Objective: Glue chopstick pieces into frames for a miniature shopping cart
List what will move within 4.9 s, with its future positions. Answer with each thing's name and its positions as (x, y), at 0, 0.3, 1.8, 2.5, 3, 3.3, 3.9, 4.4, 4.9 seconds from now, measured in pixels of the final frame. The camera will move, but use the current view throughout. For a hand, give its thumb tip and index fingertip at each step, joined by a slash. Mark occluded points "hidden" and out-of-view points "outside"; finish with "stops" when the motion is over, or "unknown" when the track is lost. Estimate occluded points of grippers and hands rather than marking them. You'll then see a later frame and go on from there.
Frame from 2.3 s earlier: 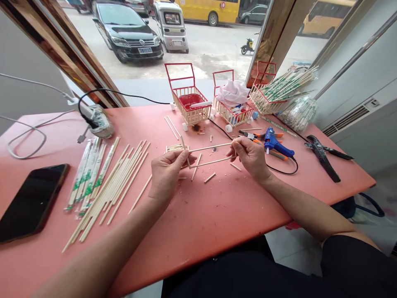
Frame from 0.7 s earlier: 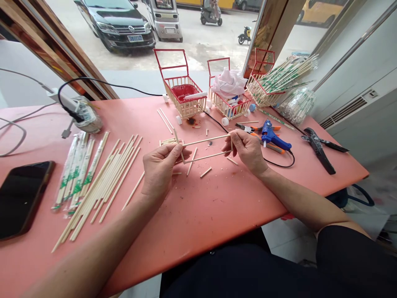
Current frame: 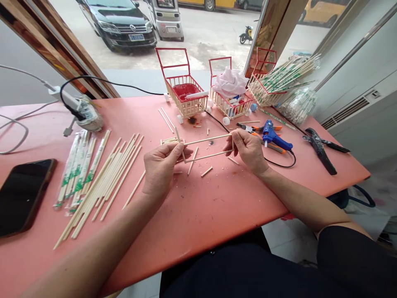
rectangular chopstick frame: (206, 147) (206, 147) (207, 147) (210, 143) (212, 140) (211, 140) (209, 143) (206, 148) (206, 148)
left hand: (189, 142)/(187, 147) (188, 140)/(187, 147) (188, 141)/(188, 148) (186, 136)/(188, 146) (199, 146)/(195, 159) (198, 146)/(193, 159) (190, 136)/(190, 147) (189, 140)/(187, 151) (188, 141)/(187, 151)
right hand: (231, 129)/(227, 142) (231, 129)/(228, 142) (231, 129)/(228, 142) (235, 125)/(230, 138) (240, 120)/(233, 136) (238, 123)/(232, 137) (233, 126)/(230, 140) (230, 130)/(227, 143) (229, 131)/(226, 144)

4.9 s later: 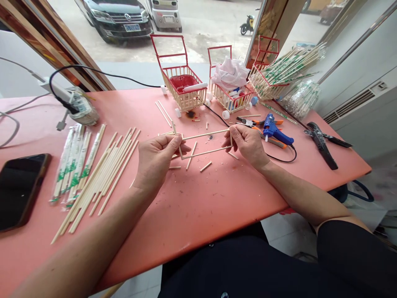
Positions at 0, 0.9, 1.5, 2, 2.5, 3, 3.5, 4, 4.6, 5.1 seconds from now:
right hand: (229, 124)/(226, 138) (228, 124)/(225, 138) (229, 122)/(225, 136) (226, 118)/(229, 134) (224, 117)/(229, 134) (229, 122)/(227, 138) stops

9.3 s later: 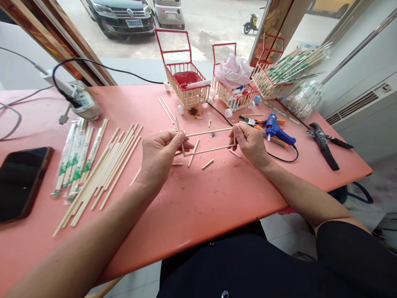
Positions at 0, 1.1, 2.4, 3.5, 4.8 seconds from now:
rectangular chopstick frame: (208, 141) (208, 141) (208, 141) (214, 131) (217, 122)
pile of short chopstick pieces: (169, 131) (169, 131) (169, 131) (169, 131) (180, 147)
left hand: (186, 133)/(187, 143) (187, 133)/(187, 143) (188, 131)/(188, 141) (196, 134)/(195, 146) (180, 138)/(181, 133)
right hand: (232, 123)/(231, 139) (231, 124)/(231, 139) (231, 124)/(231, 139) (240, 113)/(237, 131) (243, 104)/(244, 127)

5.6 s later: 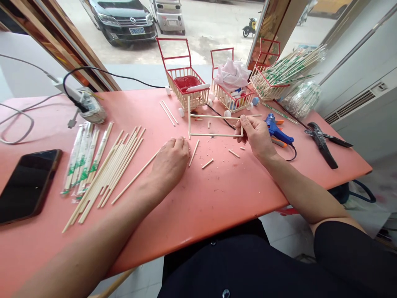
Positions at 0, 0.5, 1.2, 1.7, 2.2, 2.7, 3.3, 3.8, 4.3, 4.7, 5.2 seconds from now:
rectangular chopstick frame: (215, 126) (215, 125) (223, 115) (224, 113) (222, 117) (217, 125) (213, 134) (211, 138) stops
pile of short chopstick pieces: (185, 154) (183, 157) (180, 162) stops
medium chopstick piece: (194, 153) (194, 153) (194, 153) (194, 153) (207, 152) (213, 163) (222, 179) stops
left hand: (183, 150)/(186, 148) (182, 160)/(190, 155) (199, 126)/(200, 136) (195, 138)/(192, 141) (200, 152)/(200, 156) (228, 168)/(225, 170) (173, 142)/(173, 144) (182, 146)/(183, 150) (189, 153)/(193, 148) (198, 160)/(192, 141) (200, 159)/(194, 143)
right hand: (236, 107)/(240, 128) (238, 106)/(241, 128) (251, 96)/(249, 122) (254, 96)/(248, 121) (247, 100)/(246, 123) (239, 106)/(239, 128) (225, 114)/(232, 131) (228, 128)/(229, 136) (229, 138)/(226, 136) (218, 143)/(223, 126) (215, 146)/(222, 131)

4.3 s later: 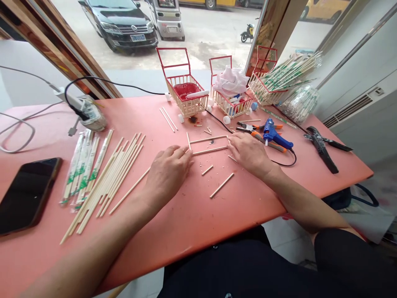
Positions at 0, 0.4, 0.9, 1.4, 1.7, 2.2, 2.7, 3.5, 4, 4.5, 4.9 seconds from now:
short chopstick piece: (207, 171) (207, 171) (207, 171) (207, 171) (207, 171) (207, 171) (207, 172) (207, 156) (208, 155) (207, 157) (206, 158)
medium chopstick piece: (167, 120) (167, 120) (167, 120) (167, 120) (167, 120) (171, 127) (164, 124) (194, 170) (197, 170) (193, 182) (193, 183)
left hand: (189, 159)/(193, 154) (197, 166)/(192, 147) (200, 165)/(194, 149) (162, 134)/(167, 129) (164, 127)/(169, 126) (164, 129)/(166, 136) (159, 125)/(159, 129) (208, 160)/(201, 162) (210, 161)/(205, 162) stops
right hand: (229, 144)/(226, 141) (217, 149)/(222, 131) (215, 152)/(221, 136) (221, 139)/(221, 124) (221, 139)/(221, 125) (219, 143)/(216, 131) (207, 167)/(210, 170) (214, 155)/(212, 158) (212, 154)/(212, 160) (210, 157)/(208, 161) (206, 159)/(208, 165)

